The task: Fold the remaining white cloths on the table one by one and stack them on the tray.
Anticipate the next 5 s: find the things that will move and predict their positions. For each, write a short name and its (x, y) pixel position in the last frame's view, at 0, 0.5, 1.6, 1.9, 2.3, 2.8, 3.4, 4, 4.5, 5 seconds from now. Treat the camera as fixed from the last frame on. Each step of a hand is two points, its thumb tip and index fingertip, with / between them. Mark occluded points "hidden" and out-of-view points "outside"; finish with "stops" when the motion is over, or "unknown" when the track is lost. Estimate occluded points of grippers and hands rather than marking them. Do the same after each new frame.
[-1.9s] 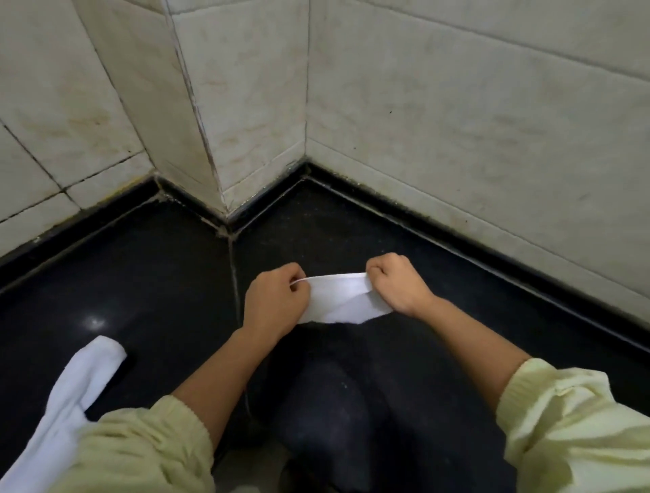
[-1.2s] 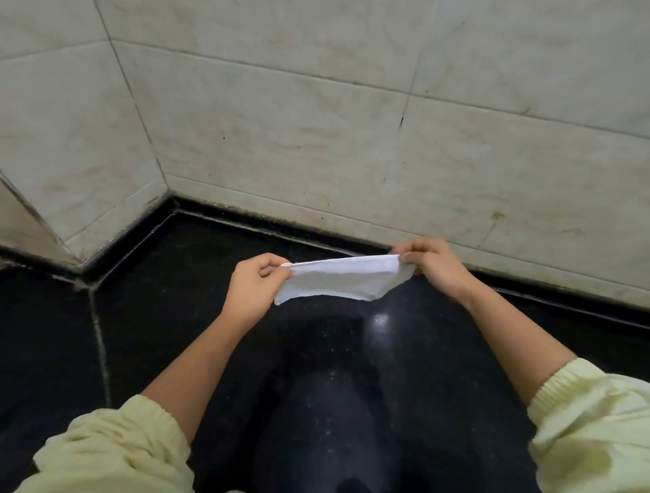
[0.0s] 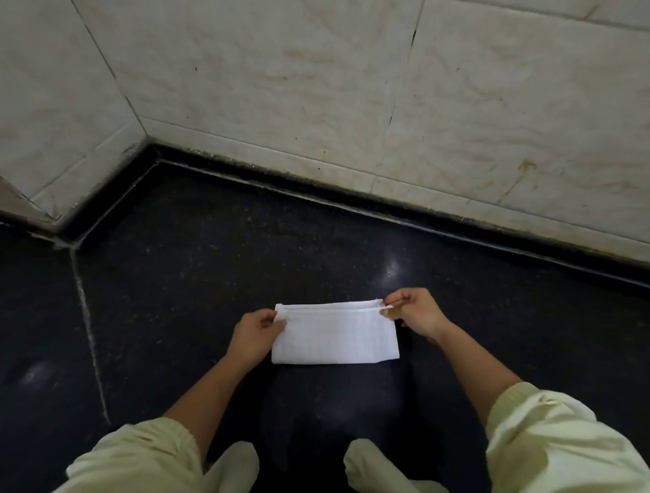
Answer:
white cloth: (334, 333) (334, 330) (331, 331) (331, 330) (331, 331) (328, 331) (293, 331) (297, 321) (302, 333) (311, 336)
left hand: (283, 321)/(287, 320) (282, 315)/(282, 315) (297, 356)/(287, 346) (290, 357)/(284, 344) (288, 357)/(284, 345) (286, 351)/(279, 344) (276, 337)/(274, 332) (264, 330)/(272, 330) (271, 341)/(269, 332) (288, 338)/(287, 340)
right hand: (383, 314)/(385, 308) (377, 301)/(381, 298) (377, 348)/(389, 348) (385, 336)/(395, 346) (381, 334)/(393, 335) (380, 319)/(382, 322) (295, 323)/(301, 320) (278, 335)/(282, 337) (334, 335)/(332, 338) (332, 334)/(330, 331)

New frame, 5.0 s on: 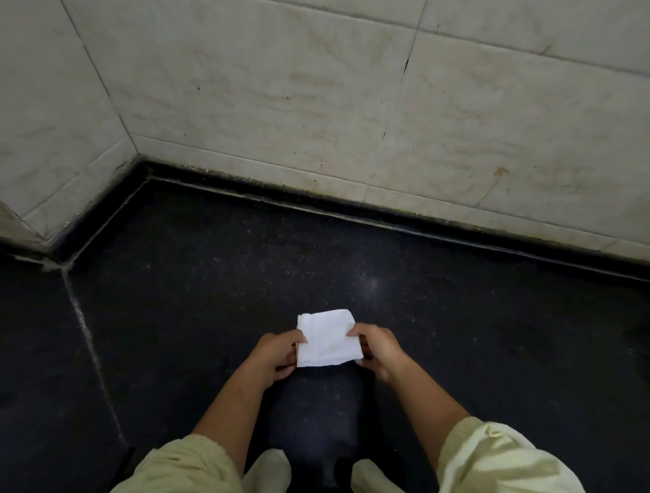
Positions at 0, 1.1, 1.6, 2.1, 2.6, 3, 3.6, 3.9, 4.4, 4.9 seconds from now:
white cloth: (328, 338) outside outside outside outside outside outside outside outside hidden
left hand: (307, 341)/(305, 344) (639, 441)/(637, 420) outside outside outside outside outside outside outside outside
right hand: (348, 335)/(344, 333) outside outside outside outside outside outside outside outside outside

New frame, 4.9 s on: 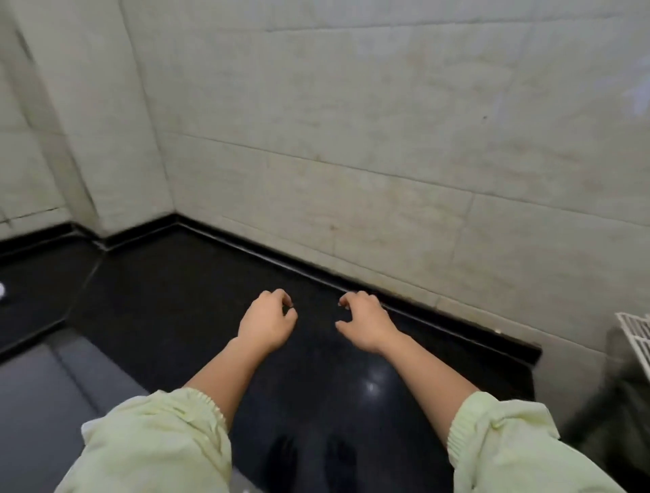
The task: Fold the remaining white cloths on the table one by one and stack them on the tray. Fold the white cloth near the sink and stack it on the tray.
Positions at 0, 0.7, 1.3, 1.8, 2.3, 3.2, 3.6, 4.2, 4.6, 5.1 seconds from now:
white cloth: (2, 291) (2, 291) (2, 291) (2, 291) outside (48, 257) (91, 248) (154, 234) (171, 229) (163, 240)
left hand: (292, 306)/(290, 302) (64, 292)/(59, 289) outside outside outside (32, 249)/(21, 244) (72, 238)/(62, 238) (131, 222)/(134, 217) (144, 209)/(145, 206) (128, 223)/(128, 221)
right hand: (335, 320)/(340, 299) (118, 291)/(123, 273) (20, 281)/(28, 269) outside/(5, 283) outside (49, 237)/(50, 237) (109, 227)/(102, 227) (171, 216)/(170, 214) (193, 215)/(193, 216) (188, 232)/(189, 233)

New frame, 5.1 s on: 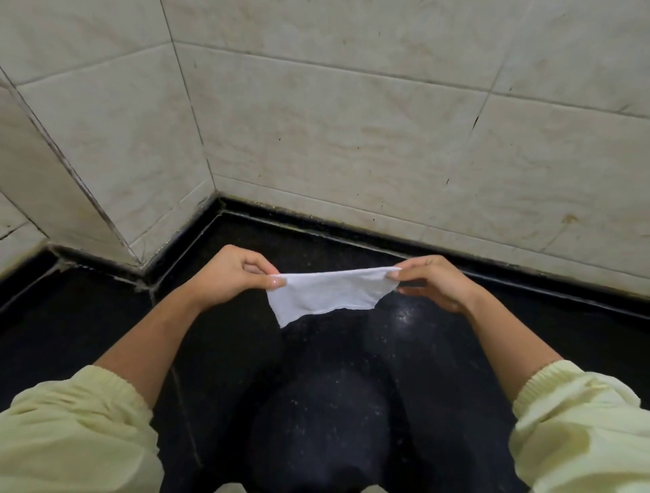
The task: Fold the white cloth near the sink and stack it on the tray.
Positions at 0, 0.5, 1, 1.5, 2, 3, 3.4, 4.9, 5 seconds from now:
white cloth: (330, 292) (335, 384) (334, 376) (332, 373) (331, 370) (329, 372) (328, 371) (295, 374) (301, 372)
left hand: (282, 283)/(280, 281) (294, 414)/(294, 410) (286, 363)/(288, 357) (283, 346)/(285, 340) (281, 342)/(278, 332) (296, 397)/(283, 373) (297, 394)/(283, 373) (273, 367)/(272, 364) (275, 364)/(270, 363)
right hand: (391, 277)/(387, 276) (399, 413)/(395, 410) (381, 357)/(384, 362) (378, 342)/(380, 344) (377, 339)/(384, 339) (372, 378)/(393, 366) (370, 370)/(375, 373) (294, 367)/(293, 367) (320, 355)/(316, 355)

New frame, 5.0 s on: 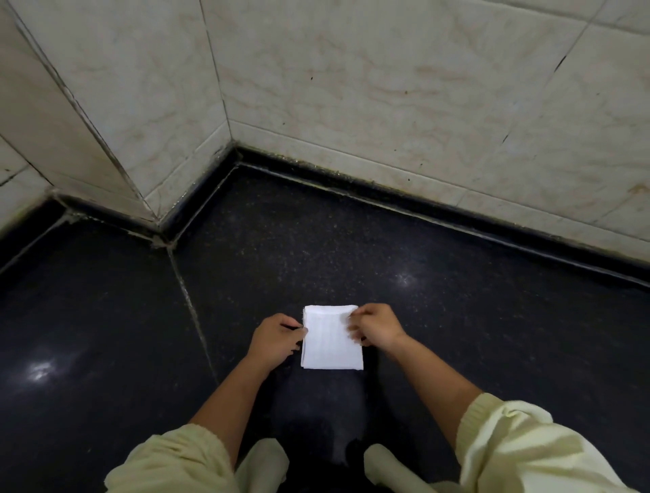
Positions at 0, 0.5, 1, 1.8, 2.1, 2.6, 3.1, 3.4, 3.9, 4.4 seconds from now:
white cloth: (331, 337) (334, 337) (359, 335) outside outside outside outside outside outside outside
left hand: (305, 329)/(301, 328) (319, 339)/(316, 342) (342, 337)/(346, 326) outside outside outside outside outside outside outside
right hand: (352, 322)/(349, 322) (353, 341)/(356, 338) (382, 346)/(370, 335) outside outside outside outside outside outside outside

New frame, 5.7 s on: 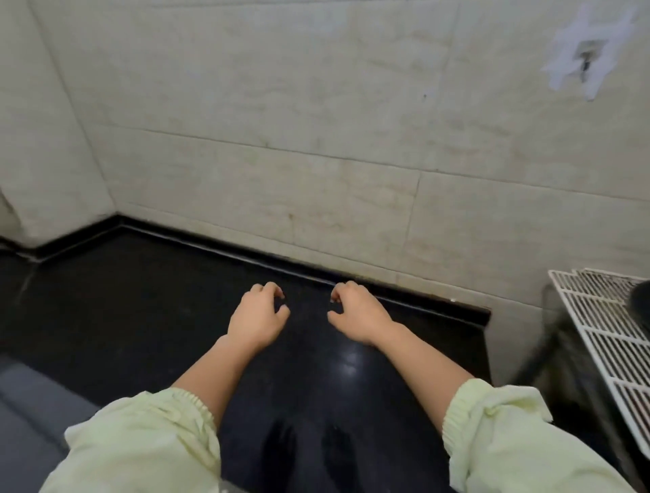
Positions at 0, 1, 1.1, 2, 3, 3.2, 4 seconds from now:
left hand: (285, 302)/(281, 293) outside outside outside outside outside outside
right hand: (328, 309)/(333, 297) outside outside outside outside outside outside

